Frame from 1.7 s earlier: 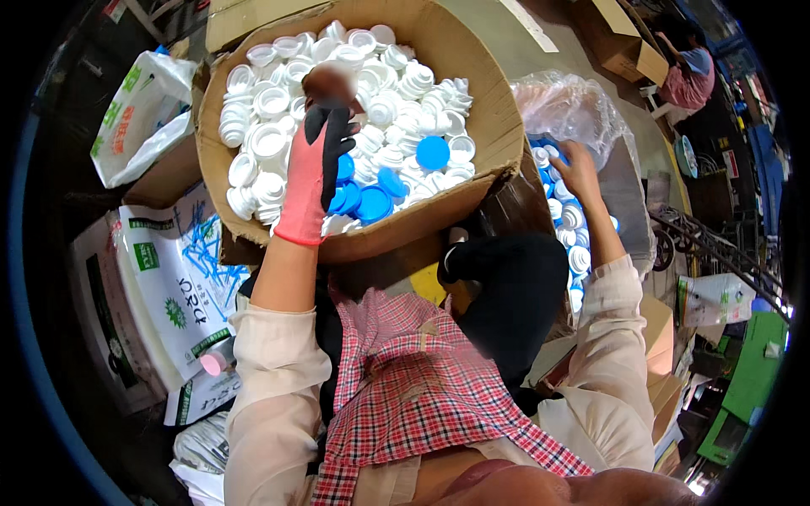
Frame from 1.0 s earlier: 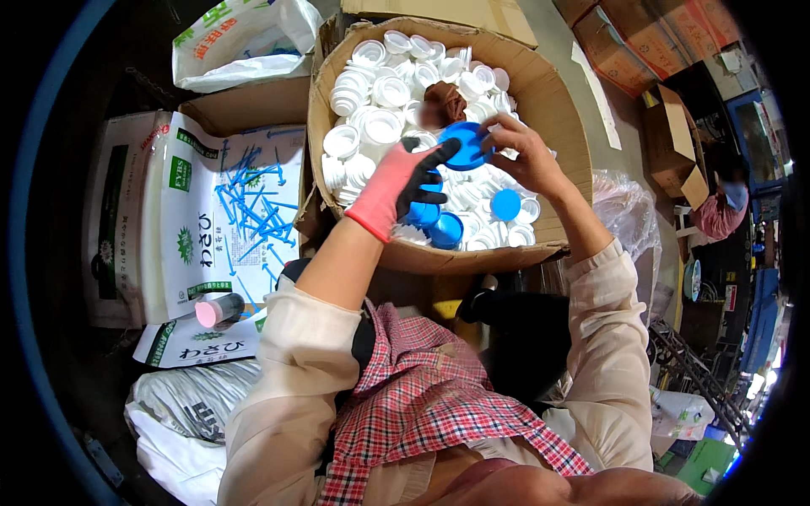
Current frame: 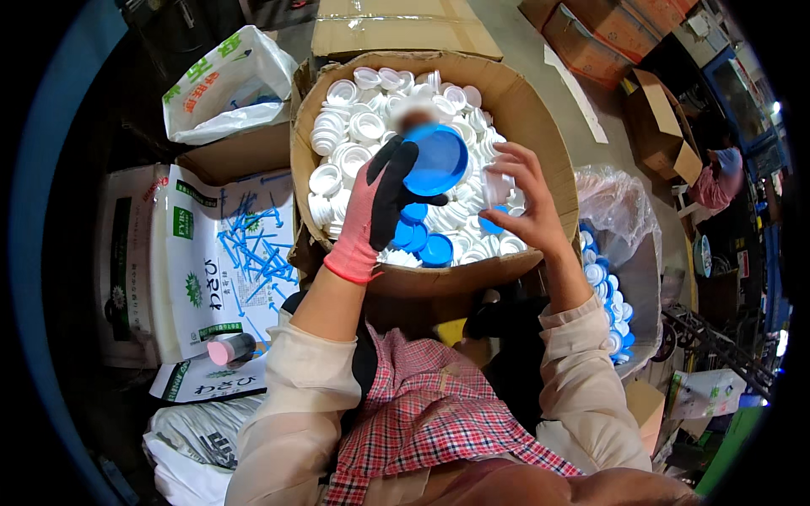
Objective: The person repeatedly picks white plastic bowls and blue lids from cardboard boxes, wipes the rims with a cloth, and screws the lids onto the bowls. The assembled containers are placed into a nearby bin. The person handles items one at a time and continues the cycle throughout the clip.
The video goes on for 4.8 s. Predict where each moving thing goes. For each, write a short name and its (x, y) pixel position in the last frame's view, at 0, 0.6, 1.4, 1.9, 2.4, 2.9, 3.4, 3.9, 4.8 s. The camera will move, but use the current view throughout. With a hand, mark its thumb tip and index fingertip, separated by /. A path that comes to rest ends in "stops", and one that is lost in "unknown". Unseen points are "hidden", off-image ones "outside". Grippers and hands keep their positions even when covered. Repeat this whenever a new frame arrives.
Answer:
blue plastic lid: (433, 159) (439, 169) (466, 177) (461, 180) (486, 194) (615, 264) hidden hidden hidden
white plastic bowl: (496, 190) (484, 235) (484, 195) (483, 196) (491, 207) (612, 270) hidden hidden hidden
blue plastic lid: hidden hidden hidden hidden hidden hidden hidden (409, 211) (373, 148)
left hand: (407, 148)/(423, 138) (399, 142)/(443, 128) (477, 207)/(477, 155) (475, 210)/(470, 159) (478, 224)/(461, 184) (481, 199)/(482, 187) (426, 153)/(431, 144) (396, 143)/(401, 138) (381, 158)/(366, 125)
right hand: (487, 212)/(491, 170) (487, 259)/(483, 217) (477, 229)/(502, 176) (474, 231)/(497, 176) (528, 158)/(499, 187) (596, 281)/(616, 260) (594, 288)/(602, 273) (413, 222)/(415, 216) (421, 159)/(430, 162)

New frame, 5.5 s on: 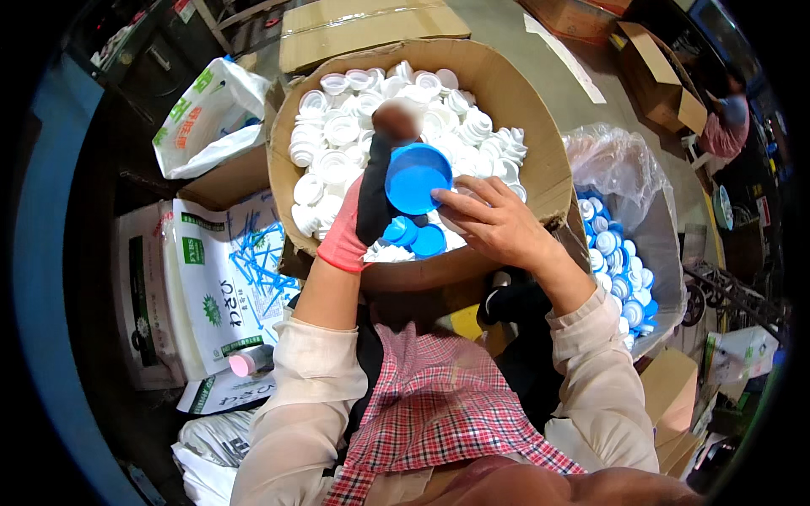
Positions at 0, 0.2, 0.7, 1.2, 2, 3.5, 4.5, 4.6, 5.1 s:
blue plastic lid: (418, 178) (434, 154) (435, 176) (424, 177) (456, 167) hidden hidden hidden hidden
white plastic bowl: (458, 213) (462, 213) (466, 183) (444, 184) (468, 183) hidden hidden hidden hidden
blue plastic lid: hidden hidden hidden hidden hidden (403, 225) (323, 155) (342, 158) (413, 172)
white plastic bowl: hidden hidden hidden hidden hidden hidden (413, 147) (429, 152) (448, 179)
left hand: (364, 137)/(416, 156) (398, 151)/(418, 121) (444, 175)/(451, 143) (452, 205)/(439, 150) (456, 204)/(443, 163) (355, 155)/(352, 145) (266, 147)/(327, 116) (280, 148)/(341, 117) (436, 185)/(420, 144)
right hand: (463, 225)/(448, 208) (459, 240)/(448, 199) (466, 221)/(469, 161) (464, 214)/(441, 174) (498, 140)/(472, 155) (399, 210)/(398, 202) (412, 173)/(413, 126) (433, 180)/(434, 125) (443, 210)/(459, 152)

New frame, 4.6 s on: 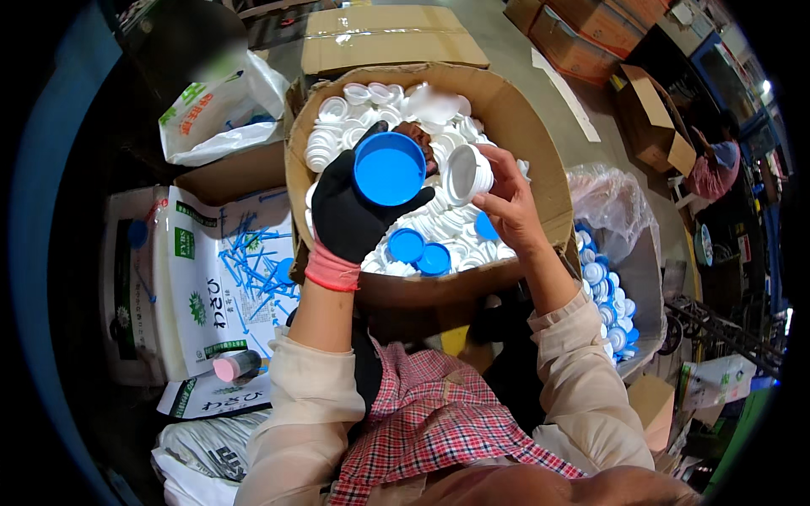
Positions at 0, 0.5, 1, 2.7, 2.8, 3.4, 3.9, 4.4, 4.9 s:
blue plastic lid: (389, 168) (451, 192) (461, 191) hidden hidden hidden hidden hidden hidden
white plastic bowl: (467, 175) (490, 202) (487, 203) hidden hidden hidden hidden hidden hidden
blue plastic lid: hidden hidden hidden (405, 245) (405, 245) (367, 155) (391, 159) (416, 158) (419, 152)
white plastic bowl: hidden hidden hidden hidden hidden hidden hidden (461, 176) (494, 160)
left hand: (330, 147)/(389, 127) (471, 206)/(461, 166) (473, 213)/(463, 171) (371, 154)/(384, 144) (371, 153)/(384, 143) (337, 170)/(344, 166) (371, 172)/(372, 160) (423, 171)/(423, 164) (433, 163)/(420, 156)
right hand: (470, 201)/(472, 150) (481, 230)/(504, 179) (476, 231)/(502, 181) (435, 230)/(441, 223) (420, 234)/(429, 228) (397, 169)/(402, 171) (441, 165)/(450, 167) (473, 164)/(475, 164) (509, 159)/(504, 147)

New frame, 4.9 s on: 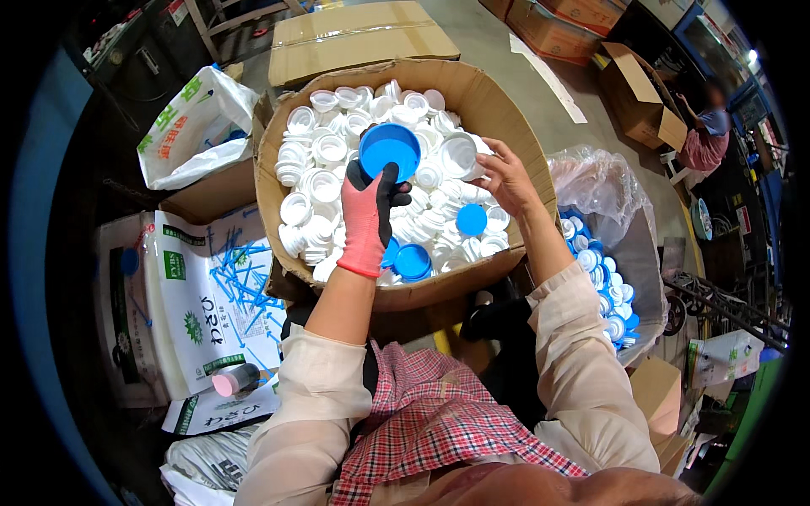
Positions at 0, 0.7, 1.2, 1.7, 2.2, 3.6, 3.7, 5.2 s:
blue plastic lid: (390, 153) (406, 167) (414, 215) (395, 189) (406, 189) (518, 204) (561, 220) hidden
white plastic bowl: (463, 156) (438, 212) (456, 236) (469, 191) (426, 209) (549, 228) (583, 240) hidden
left hand: (394, 167)/(381, 160) (395, 175)/(403, 171) (403, 256)/(407, 189) (420, 214)/(401, 171) (382, 225)/(404, 167) (391, 190)/(414, 171) (384, 180)/(417, 171) (375, 211)/(349, 195)
right hand: (477, 154)/(475, 140) (443, 239)/(426, 192) (470, 240)/(438, 229) (479, 228)/(470, 163) (420, 240)/(445, 184) (519, 246)/(522, 213) (582, 247)/(585, 226) (391, 191)/(393, 191)

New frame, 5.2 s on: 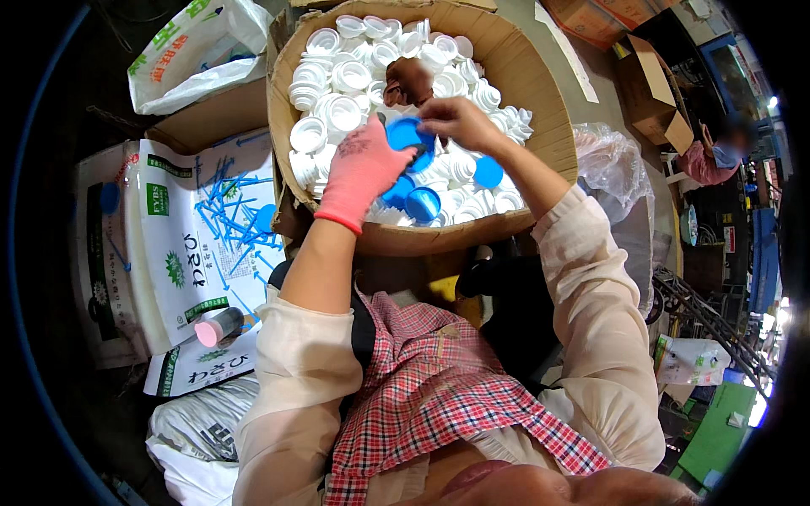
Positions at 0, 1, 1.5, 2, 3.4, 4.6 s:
blue plastic lid: (409, 139) (376, 92) (411, 123) (452, 125) (471, 127) (635, 252)
white plastic bowl: hidden (431, 127) (513, 132) (546, 135) (497, 147) (630, 253)
left hand: (407, 145)/(377, 125) (337, 83)/(377, 60) (378, 92)/(432, 99) (406, 94)/(461, 90) (475, 158)/(484, 112) (467, 137)/(475, 121)
right hand: (422, 127)/(421, 128) (431, 148)/(438, 118) (511, 167)/(520, 106) (562, 173)/(549, 106) (493, 185)/(520, 129) (621, 253)/(642, 248)

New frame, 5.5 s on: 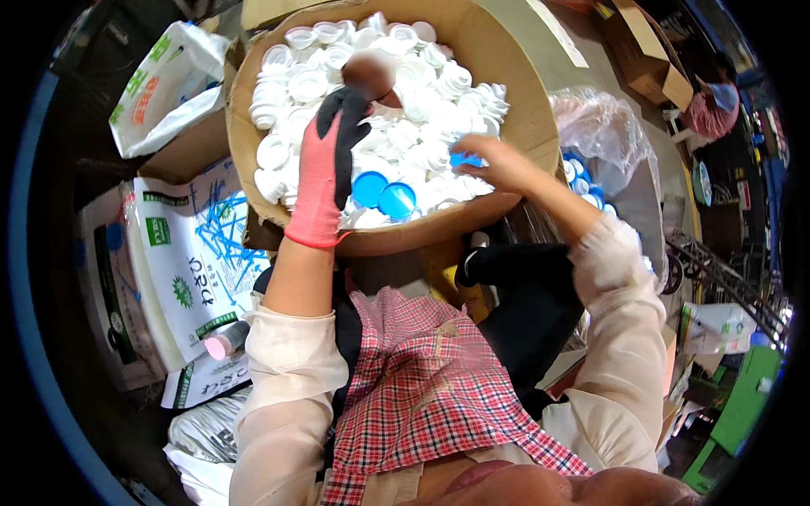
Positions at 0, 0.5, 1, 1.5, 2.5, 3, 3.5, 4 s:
blue plastic lid: (396, 200) (360, 150) (293, 92) (385, 125) (389, 128) (379, 131) (384, 130) (423, 145)
white plastic bowl: hidden hidden hidden (432, 137) (455, 130) (406, 143) (407, 142) (440, 155)
left hand: (353, 109)/(366, 93) (356, 156)/(332, 141) (284, 99)/(310, 87) (377, 127)/(380, 109) (412, 145)/(390, 95) (377, 128)/(394, 95) (426, 156)/(400, 100) (438, 172)/(419, 109)
right hand: (459, 171)/(455, 155) (361, 146)/(359, 139) (409, 182)/(397, 170) (427, 162)/(433, 110) (453, 171)/(463, 93) (424, 180)/(411, 124) (428, 179)/(407, 129) (456, 101)/(436, 123)

